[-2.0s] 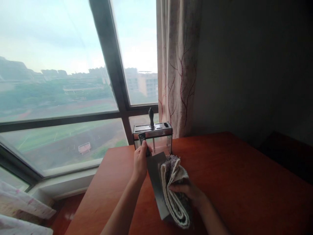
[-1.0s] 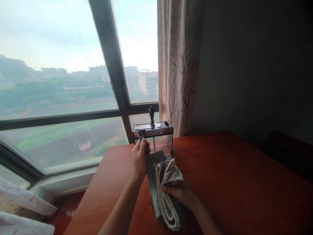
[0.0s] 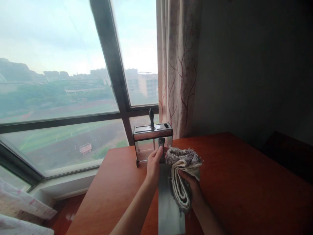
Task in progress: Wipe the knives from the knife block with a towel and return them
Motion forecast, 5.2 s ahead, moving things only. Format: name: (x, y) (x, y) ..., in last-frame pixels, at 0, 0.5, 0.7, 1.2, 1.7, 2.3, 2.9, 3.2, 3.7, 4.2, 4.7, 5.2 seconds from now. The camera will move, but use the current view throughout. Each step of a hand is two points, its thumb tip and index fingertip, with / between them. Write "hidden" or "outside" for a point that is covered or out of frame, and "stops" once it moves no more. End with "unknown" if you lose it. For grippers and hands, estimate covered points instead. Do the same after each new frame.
steel cleaver with black handle: (166, 183) (163, 189) (165, 185) (157, 176) (161, 183) (151, 172) (159, 183) (152, 173) (150, 163) (154, 158) (162, 162) (165, 158)
folded gray and cream towel: (181, 174) (179, 176) (183, 173) (175, 189) (174, 182) (167, 196) (172, 186) (168, 193) (173, 185) (176, 178) (190, 170) (190, 170)
left hand: (164, 148)/(168, 149) (167, 150)/(172, 153) (161, 147)/(165, 150) (153, 143)/(158, 146) (166, 148)/(170, 152) (143, 140)/(149, 143) (162, 147)/(166, 153) (145, 142)/(152, 146) (121, 144)/(131, 144) (127, 148)/(136, 149) (143, 158)/(149, 165) (141, 160)/(147, 171)
right hand: (178, 171)/(176, 165) (174, 176)/(175, 163) (178, 171)/(178, 163) (173, 181)/(168, 180) (173, 172)/(172, 163) (163, 187)/(160, 179) (171, 174)/(168, 168) (166, 182)/(162, 174) (172, 175)/(171, 170) (180, 166)/(178, 162) (196, 159)/(189, 158) (200, 164)/(191, 161)

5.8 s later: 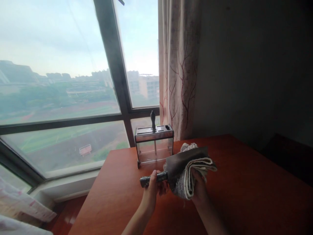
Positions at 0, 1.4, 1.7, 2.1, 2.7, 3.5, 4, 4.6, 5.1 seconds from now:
steel cleaver with black handle: (176, 164) (176, 166) (177, 162) (175, 161) (163, 158) (166, 160) (172, 161) (172, 160) (179, 161)
folded gray and cream towel: (191, 174) (184, 175) (185, 171) (202, 163) (177, 164) (180, 164) (200, 164) (189, 177) (178, 175)
left hand: (158, 171)/(165, 185) (156, 176)/(162, 189) (162, 173)/(166, 183) (153, 166)/(159, 170) (144, 163)/(150, 166) (152, 167)/(156, 175) (151, 165)/(156, 171) (150, 166)/(155, 171) (160, 172)/(156, 164)
right hand: (191, 168)/(188, 163) (184, 172)/(181, 168) (185, 166)/(183, 162) (197, 162)/(201, 156) (178, 170)/(182, 157) (179, 170)/(184, 154) (197, 166)/(201, 161) (193, 175)/(193, 167) (177, 177)/(178, 170)

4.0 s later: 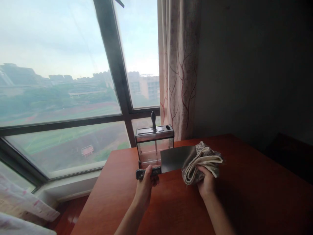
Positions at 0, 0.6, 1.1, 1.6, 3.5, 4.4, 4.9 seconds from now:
steel cleaver with black handle: (172, 161) (172, 160) (179, 161) (180, 160) (158, 160) (160, 168) (157, 176)
folded gray and cream towel: (200, 164) (190, 177) (178, 175) (184, 173) (149, 169) (144, 173) (139, 172)
left hand: (152, 165)/(157, 171) (150, 166)/(156, 171) (161, 172)/(157, 164) (162, 170)/(159, 163) (143, 164)/(145, 160) (134, 162)/(143, 159) (126, 162)/(137, 156)
right hand: (197, 166)/(202, 161) (194, 175)/(193, 167) (178, 177)/(178, 170) (186, 169)/(186, 163) (176, 182)/(171, 174) (172, 185)/(171, 193) (163, 193)/(161, 199)

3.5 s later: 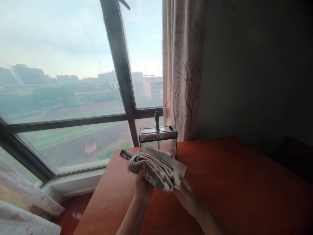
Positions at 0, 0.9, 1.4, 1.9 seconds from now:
steel cleaver with black handle: (161, 160) (162, 168) (160, 176) (160, 170)
folded gray and cream towel: (152, 168) (147, 173) (142, 172) (149, 174)
left hand: (146, 163)/(149, 159) (138, 162)/(146, 158) (129, 161)/(140, 156) (146, 166)/(149, 162)
right hand: (179, 182)/(174, 174) (175, 186)/(174, 193) (166, 193)/(164, 199) (165, 194)/(160, 194)

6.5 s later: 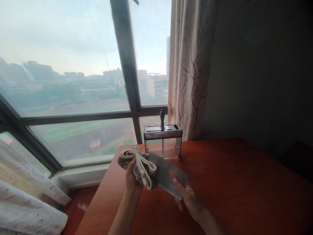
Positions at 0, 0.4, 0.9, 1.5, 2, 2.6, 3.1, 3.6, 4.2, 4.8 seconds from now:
steel cleaver with black handle: (162, 172) (160, 180) (161, 180) (158, 173) (160, 171) (166, 171) (170, 162) (167, 161) (163, 167) (162, 167)
folded gray and cream towel: (140, 167) (140, 166) (141, 166) (133, 165) (135, 165) (142, 164) (157, 170) (155, 170) (137, 163) (136, 162)
left hand: (137, 159)/(139, 157) (136, 159)/(138, 156) (137, 158)/(138, 157) (127, 157)/(131, 153) (127, 159)/(132, 152) (134, 159)/(140, 151) (154, 161)/(158, 158) (148, 160)/(153, 158) (130, 156)/(133, 151) (130, 157)/(131, 155)
right hand: (174, 180)/(173, 194) (169, 194)/(170, 201) (169, 196)/(171, 203) (176, 188)/(175, 188) (179, 181)/(180, 188) (181, 179)/(181, 188) (183, 176)/(179, 180) (184, 176)/(180, 187) (180, 179)/(180, 187) (179, 181)/(181, 189)

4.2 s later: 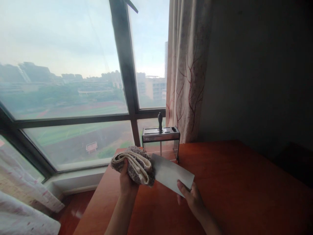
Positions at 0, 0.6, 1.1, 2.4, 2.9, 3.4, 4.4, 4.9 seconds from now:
steel cleaver with black handle: (161, 170) (160, 170) (163, 169) (163, 174) (158, 172) (160, 171) (163, 181) (167, 189)
folded gray and cream towel: (135, 166) (134, 165) (137, 166) (140, 168) (137, 168) (135, 166) (145, 170) (150, 172)
left hand: (128, 159)/(131, 153) (128, 160)/(129, 158) (132, 160)/(134, 156) (135, 161)/(138, 159) (132, 160)/(132, 158) (129, 161)/(133, 156) (140, 162)/(143, 159) (144, 164)/(148, 160)
right hand: (178, 181)/(178, 190) (177, 184)/(179, 192) (178, 182)/(180, 194) (175, 188)/(177, 197) (172, 192)/(174, 199) (173, 187)/(173, 191) (167, 194)/(169, 203) (167, 196)/(165, 197)

